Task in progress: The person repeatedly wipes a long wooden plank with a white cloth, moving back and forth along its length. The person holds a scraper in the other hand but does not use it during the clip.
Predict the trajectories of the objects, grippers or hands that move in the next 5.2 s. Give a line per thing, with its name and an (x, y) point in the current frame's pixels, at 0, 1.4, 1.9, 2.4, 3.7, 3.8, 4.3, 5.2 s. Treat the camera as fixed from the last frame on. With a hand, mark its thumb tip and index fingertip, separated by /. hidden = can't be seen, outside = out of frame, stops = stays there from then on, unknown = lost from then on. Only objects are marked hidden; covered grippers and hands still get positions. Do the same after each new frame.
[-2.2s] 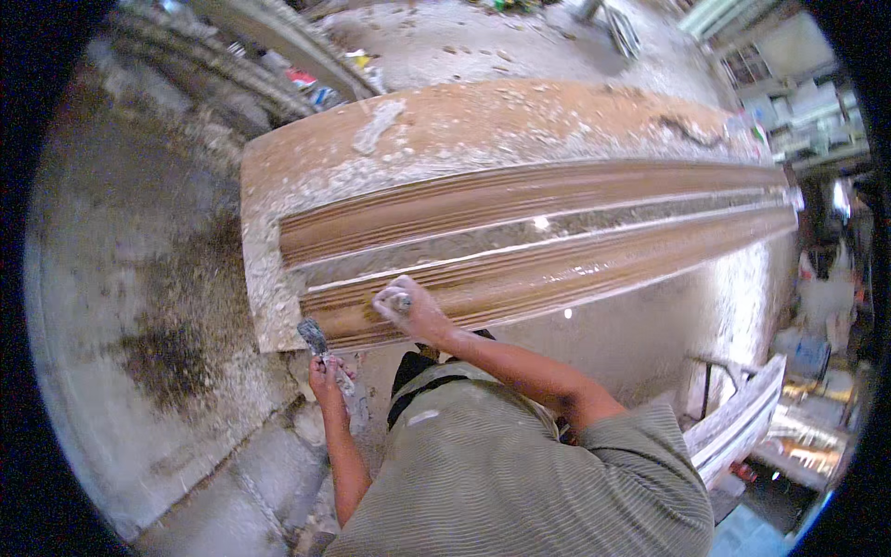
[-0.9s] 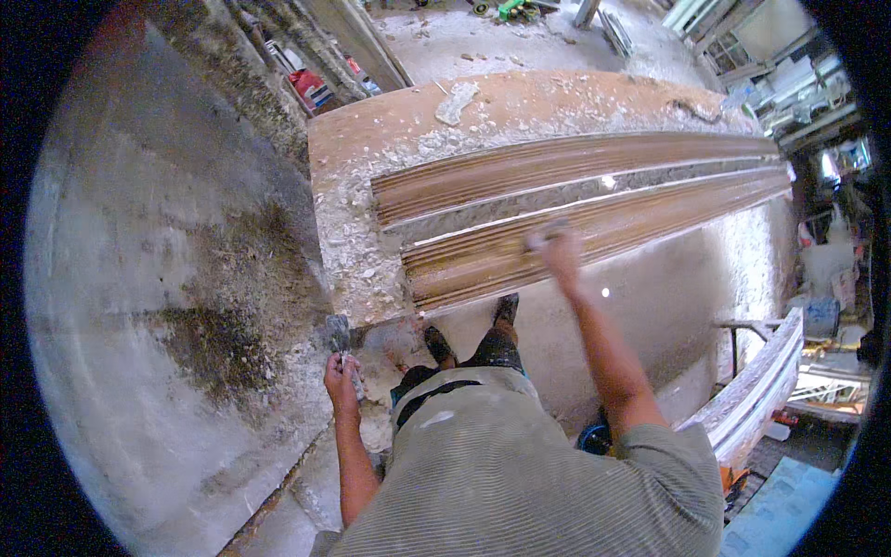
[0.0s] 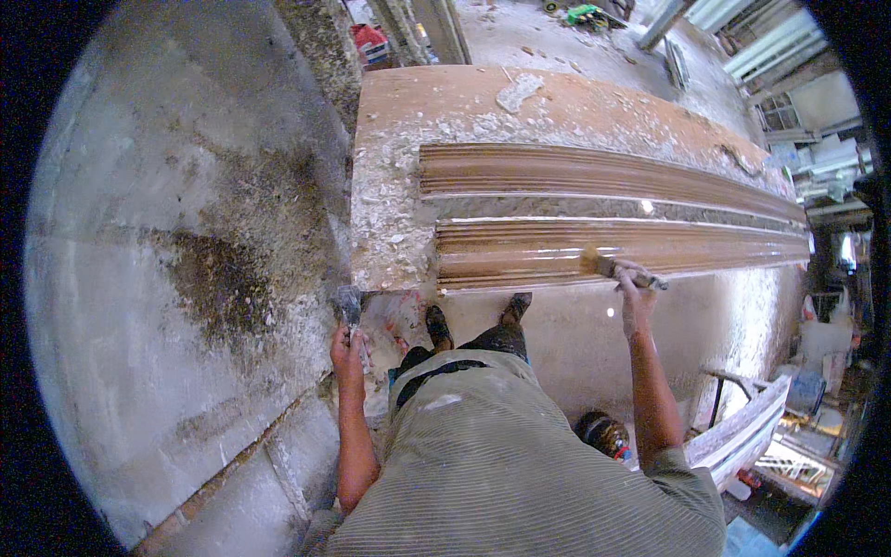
plaster-covered metal scraper: (351, 317) (362, 287) (425, 249) (569, 256) (746, 211) (748, 213) (773, 240) (786, 219)
paintbrush with yellowish bristles: (613, 269) (603, 268) (560, 278) (659, 261) (769, 260) (773, 259) (772, 261) (791, 261)
left hand: (359, 331)/(358, 331) (364, 303)/(362, 302) (424, 264)/(424, 263) (568, 273)/(561, 265) (745, 216)/(744, 217) (748, 218)/(747, 219) (773, 245)/(771, 244) (788, 224)/(785, 223)
right hand: (614, 272)/(613, 272) (607, 268)/(610, 261) (560, 282)/(560, 275) (671, 258)/(670, 258) (767, 262)/(766, 259) (772, 261)/(771, 258) (772, 263)/(772, 263) (791, 261)/(791, 260)

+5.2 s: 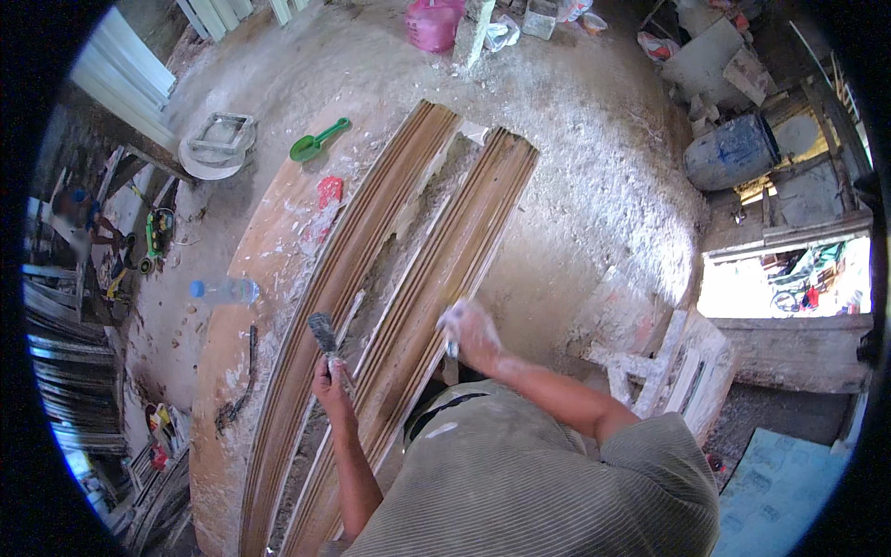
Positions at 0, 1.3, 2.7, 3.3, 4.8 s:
plaster-covered metal scraper: (330, 348) (397, 372) outside outside outside
paintbrush with yellowish bristles: (450, 327) (524, 131) (312, 508) (321, 517) outside
left hand: (336, 362)/(337, 356) (418, 379)/(413, 377) outside outside outside
right hand: (451, 326)/(449, 322) (520, 140)/(517, 130) (315, 512)/(312, 507) (323, 520)/(321, 516) outside

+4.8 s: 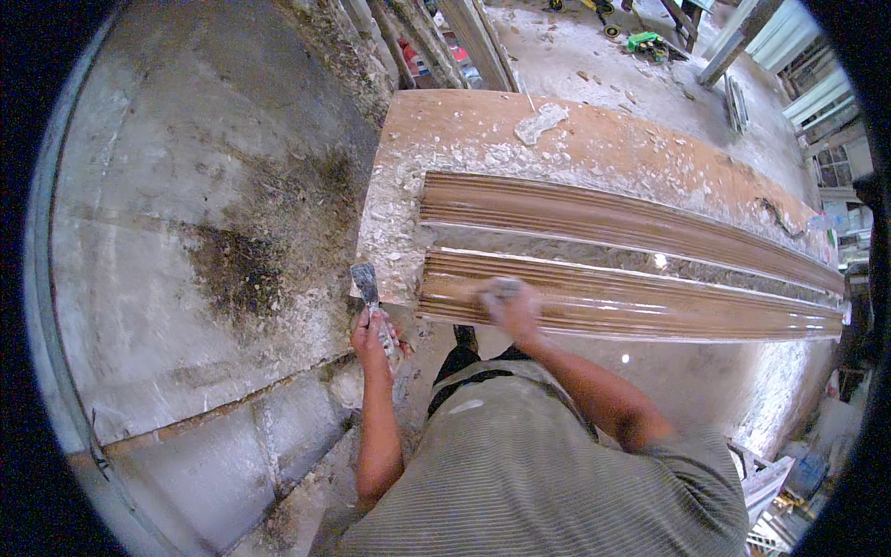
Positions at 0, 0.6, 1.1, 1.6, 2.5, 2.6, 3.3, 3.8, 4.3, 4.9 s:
plaster-covered metal scraper: (372, 302) (366, 293) (430, 256) (610, 279) (794, 298) (801, 292) (826, 295) (834, 309) (831, 310) (814, 329)
paintbrush with yellowish bristles: (498, 290) (665, 304) (534, 286) (738, 306) (800, 316) (807, 316) (835, 319) (837, 315) (821, 318) (828, 322)
left hand: (377, 314)/(379, 312) (367, 305)/(371, 305) (429, 271)/(432, 271) (609, 292)/(607, 293) (792, 303)/(791, 303) (800, 298)/(799, 298) (826, 300)/(824, 299) (835, 316)/(832, 315) (831, 319)/(829, 318) (816, 337)/(812, 335)
right hand: (485, 295)/(488, 292) (650, 305)/(655, 297) (532, 292)/(534, 287) (742, 304)/(742, 303) (800, 320)/(801, 316) (807, 319)/(808, 316) (835, 316)/(836, 316) (837, 314)/(836, 313) (822, 322)/(820, 320) (827, 320)/(827, 319)

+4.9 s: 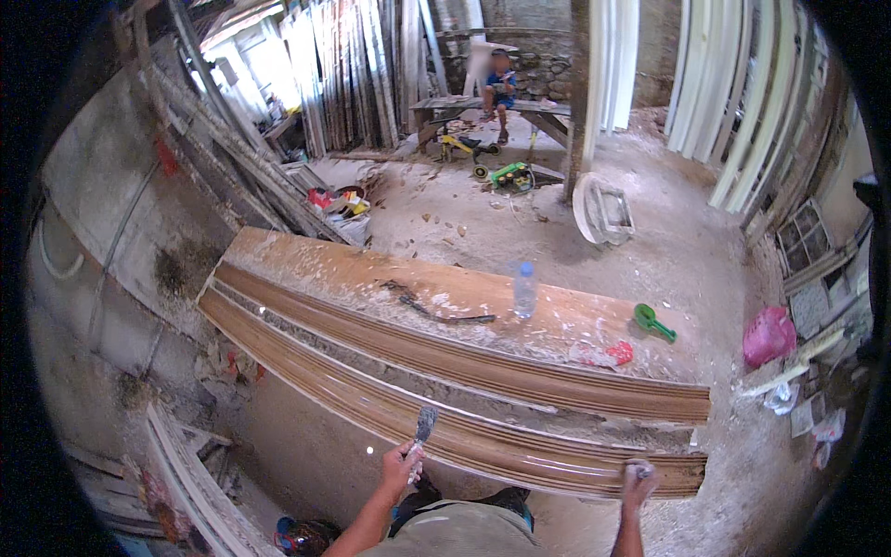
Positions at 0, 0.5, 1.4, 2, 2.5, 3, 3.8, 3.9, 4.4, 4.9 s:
plaster-covered metal scraper: (420, 437) (304, 413) (207, 350) (192, 323) (191, 318) (199, 305) (202, 322) (199, 323) (189, 314) (217, 326)
paintbrush with yellowish bristles: (638, 472) (409, 404) (247, 317) (213, 289) (220, 302) (218, 300) (236, 314) (227, 303) (214, 295) (237, 316)
left hand: (420, 451)/(423, 448) (305, 424)/(309, 417) (206, 354)/(210, 355) (189, 327)/(193, 327) (190, 322)/(193, 322) (196, 310)/(198, 312) (199, 326)/(203, 326) (196, 327)/(200, 326) (187, 318)/(190, 318) (213, 333)/(216, 333)
right hand: (632, 468)/(633, 466) (407, 402)/(405, 399) (243, 315)/(245, 316) (210, 292)/(213, 291) (218, 306)/(219, 303) (218, 304)/(219, 301) (233, 317)/(233, 314) (224, 306)/(224, 304) (213, 297)/(216, 295) (235, 318)/(238, 315)

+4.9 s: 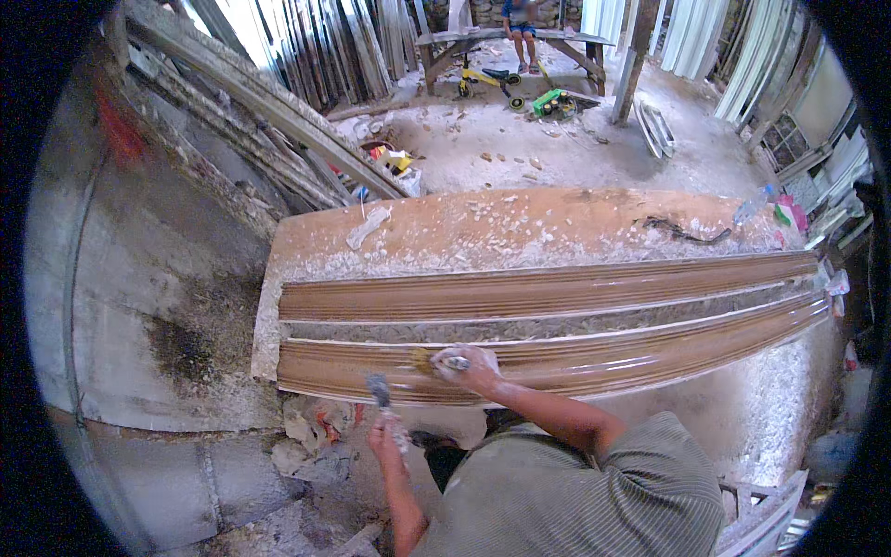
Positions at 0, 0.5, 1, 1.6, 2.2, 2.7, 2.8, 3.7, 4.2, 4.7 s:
plaster-covered metal scraper: (384, 404) (541, 451) (666, 421) (752, 343) (735, 370) (632, 423) (603, 440) (397, 478) (411, 476) (502, 475)
paintbrush with yellowish bristles: (440, 362) (599, 352) (743, 327) (816, 303) (800, 313) (729, 325) (703, 330) (332, 355) (310, 381) (499, 389)
left hand: (389, 420)/(391, 417) (549, 461)/(548, 458) (671, 430)/(665, 428) (757, 354)/(753, 352) (742, 380)/(734, 379) (638, 438)/(633, 434) (612, 453)/(609, 449) (414, 486)/(413, 483) (427, 487)/(427, 483) (511, 480)/(514, 477)
right hand: (439, 369)/(438, 362) (600, 359)/(598, 351) (745, 331)/(745, 326) (814, 308)/(815, 302) (797, 319)/(802, 315) (730, 324)/(732, 321) (703, 328)/(703, 325) (326, 359)/(329, 357) (310, 383)/(315, 381) (502, 400)/(496, 392)

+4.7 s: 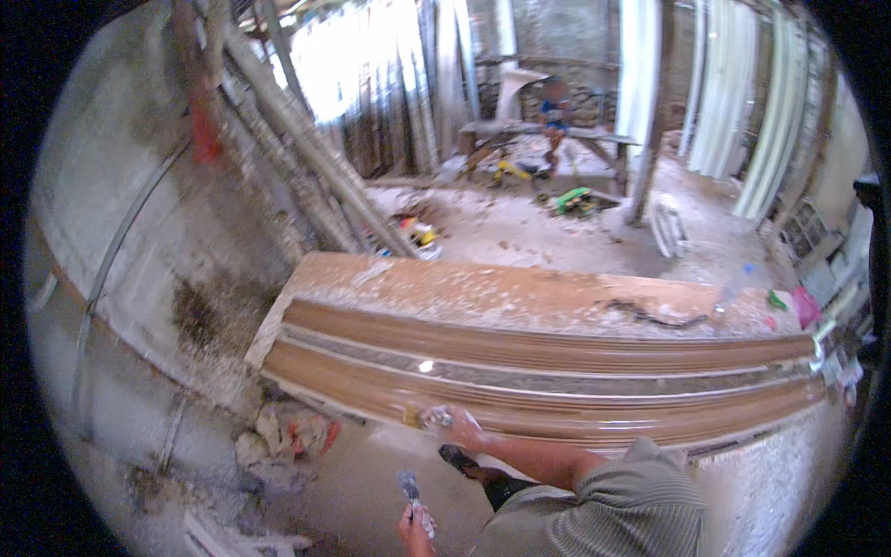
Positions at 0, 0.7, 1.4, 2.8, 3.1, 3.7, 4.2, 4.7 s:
plaster-covered metal scraper: (414, 499) (549, 492) (698, 403) (750, 400) (746, 400) (756, 392) (747, 411) (748, 399)
paintbrush with yellowish bristles: (429, 418) (651, 436) (774, 423) (781, 329) (779, 348) (779, 347) (789, 349) (808, 343)
left hand: (420, 506)/(425, 505) (557, 489)/(559, 488) (699, 412)/(698, 413) (755, 407)/(750, 407) (751, 408)/(747, 409) (759, 398)/(755, 398) (751, 416)/(749, 417) (753, 407)/(749, 408)
right hand: (428, 427)/(427, 421) (650, 441)/(646, 436) (775, 424)/(775, 423) (785, 332)/(784, 329) (779, 346)/(779, 347) (782, 347)/(784, 342) (787, 350)/(792, 339) (805, 339)/(808, 339)

